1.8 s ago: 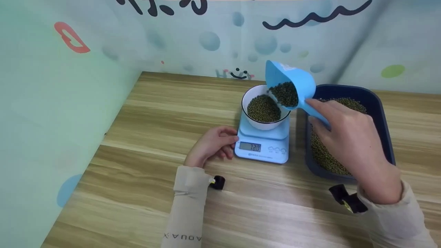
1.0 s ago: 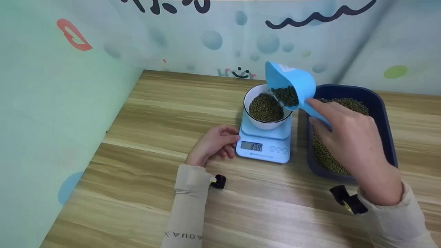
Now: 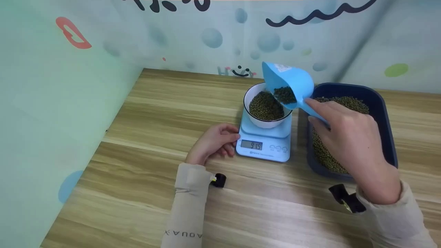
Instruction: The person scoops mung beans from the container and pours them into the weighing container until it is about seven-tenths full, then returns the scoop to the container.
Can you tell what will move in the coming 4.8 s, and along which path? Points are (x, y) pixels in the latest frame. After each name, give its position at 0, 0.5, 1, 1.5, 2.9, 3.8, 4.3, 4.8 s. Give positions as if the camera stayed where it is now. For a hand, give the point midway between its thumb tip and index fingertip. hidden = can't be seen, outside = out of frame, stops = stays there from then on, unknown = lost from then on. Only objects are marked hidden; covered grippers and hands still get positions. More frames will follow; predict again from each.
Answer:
light blue plastic scoop: (291, 87) (290, 87) (288, 86) (288, 86) (330, 75) hidden hidden (367, 155)
right hand: (308, 106) (306, 106) (305, 107) (305, 106) (355, 101) unknown

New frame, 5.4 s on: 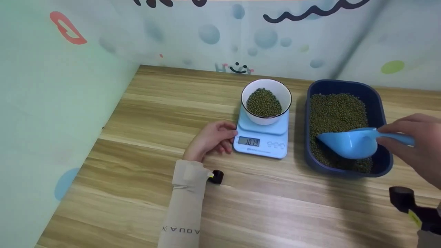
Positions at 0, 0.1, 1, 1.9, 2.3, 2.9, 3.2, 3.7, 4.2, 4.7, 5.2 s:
light blue plastic scoop: (356, 143) (355, 142) (349, 134) (341, 119) (340, 113) (347, 113) (355, 110) (367, 99) (363, 93) (349, 85) (321, 89)
right hand: (380, 131) (380, 128) (372, 129) (356, 130) (356, 130) (368, 131) (376, 131) (389, 123) (384, 110) (370, 108) (338, 111)

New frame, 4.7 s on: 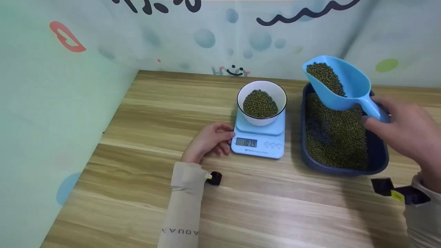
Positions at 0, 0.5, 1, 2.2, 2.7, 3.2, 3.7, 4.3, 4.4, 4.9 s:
light blue plastic scoop: (342, 85) (314, 89) (309, 86) (299, 85) (291, 88) (286, 88) stops
right hand: (363, 106) (331, 110) (333, 105) (317, 103) (309, 107) (303, 108) stops

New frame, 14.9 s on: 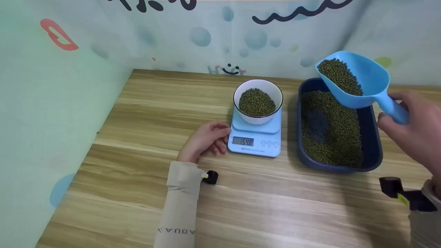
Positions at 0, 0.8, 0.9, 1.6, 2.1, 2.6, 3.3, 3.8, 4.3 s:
light blue plastic scoop: (358, 82) (329, 80) (321, 80) (299, 82) (289, 78) (291, 79) (291, 80) (290, 80) (286, 82)
right hand: (386, 101) (354, 100) (346, 100) (319, 105) (315, 102) (311, 100) (312, 100) (311, 101) (307, 101)

